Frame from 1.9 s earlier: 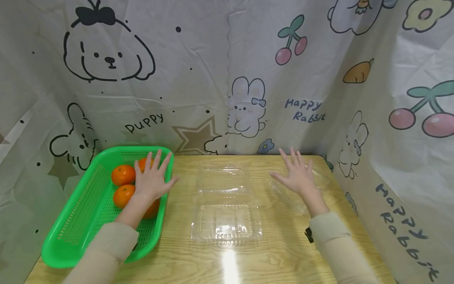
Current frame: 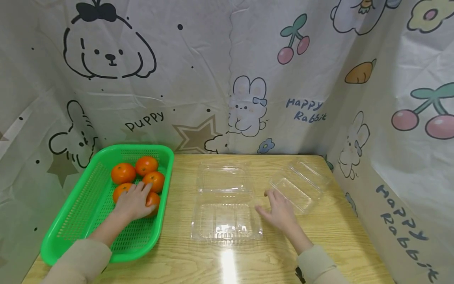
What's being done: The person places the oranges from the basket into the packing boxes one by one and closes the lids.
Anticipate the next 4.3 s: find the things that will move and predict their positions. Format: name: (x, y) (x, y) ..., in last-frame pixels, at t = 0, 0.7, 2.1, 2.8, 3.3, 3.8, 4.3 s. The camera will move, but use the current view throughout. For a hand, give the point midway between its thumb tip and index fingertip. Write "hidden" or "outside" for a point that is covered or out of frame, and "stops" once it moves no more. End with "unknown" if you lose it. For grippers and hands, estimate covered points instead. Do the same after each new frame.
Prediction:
orange: (150, 204) (149, 203) (149, 203) (148, 197) (150, 186) (154, 182) (169, 183)
left hand: (152, 192) (154, 196) (154, 198) (152, 192) (151, 184) (154, 178) (169, 180)
right hand: (254, 198) (252, 205) (251, 209) stops

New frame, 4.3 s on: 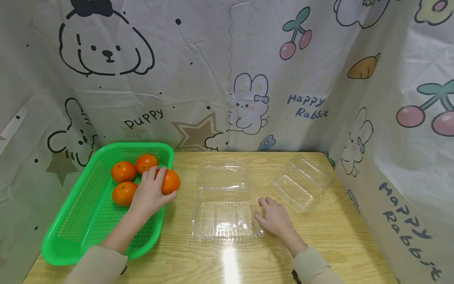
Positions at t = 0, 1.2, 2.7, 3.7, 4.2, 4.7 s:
orange: (168, 182) (203, 186) (238, 199) (244, 203) stops
left hand: (169, 178) (203, 183) (237, 197) (244, 202) stops

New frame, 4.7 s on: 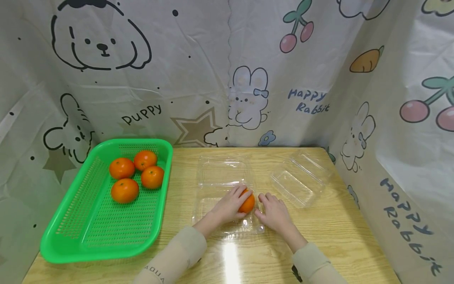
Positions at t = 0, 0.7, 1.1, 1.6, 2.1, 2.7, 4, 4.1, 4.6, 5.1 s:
left hand: (245, 200) (243, 198) (239, 189) (229, 171) (214, 157) (191, 151) (161, 158) (160, 160) (159, 163) (157, 167)

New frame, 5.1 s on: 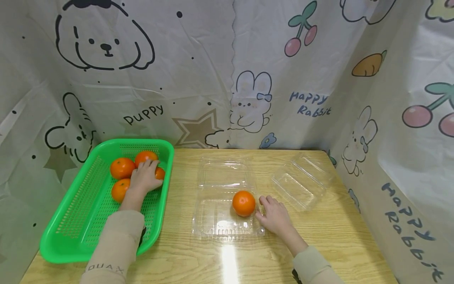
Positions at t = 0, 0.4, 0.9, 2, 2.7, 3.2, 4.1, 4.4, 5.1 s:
orange: (154, 177) (154, 177) (154, 177) (154, 174) (153, 170) (154, 165) (176, 156) (184, 156) (202, 167)
left hand: (158, 168) (158, 170) (157, 171) (158, 169) (155, 165) (156, 161) (177, 155) (185, 156) (202, 167)

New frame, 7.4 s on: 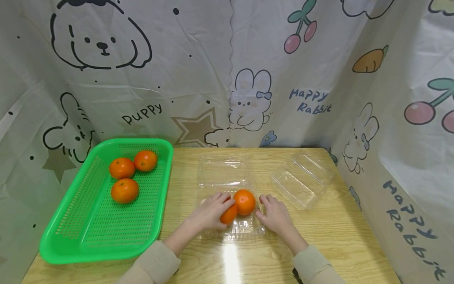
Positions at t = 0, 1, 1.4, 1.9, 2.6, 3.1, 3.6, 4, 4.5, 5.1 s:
left hand: (227, 211) (227, 218) (228, 219) (228, 218) (227, 202) (215, 181) (196, 164) (186, 160) (173, 158) (157, 159)

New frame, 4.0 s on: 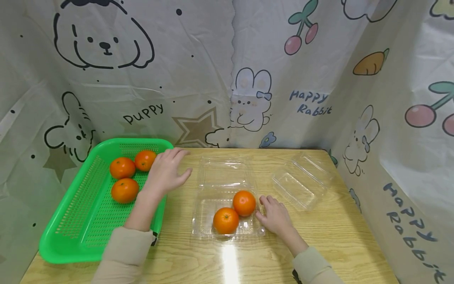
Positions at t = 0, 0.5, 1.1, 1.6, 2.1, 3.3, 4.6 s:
left hand: (187, 160) (174, 158) (158, 159) (144, 162) (136, 166) (133, 176) (133, 179)

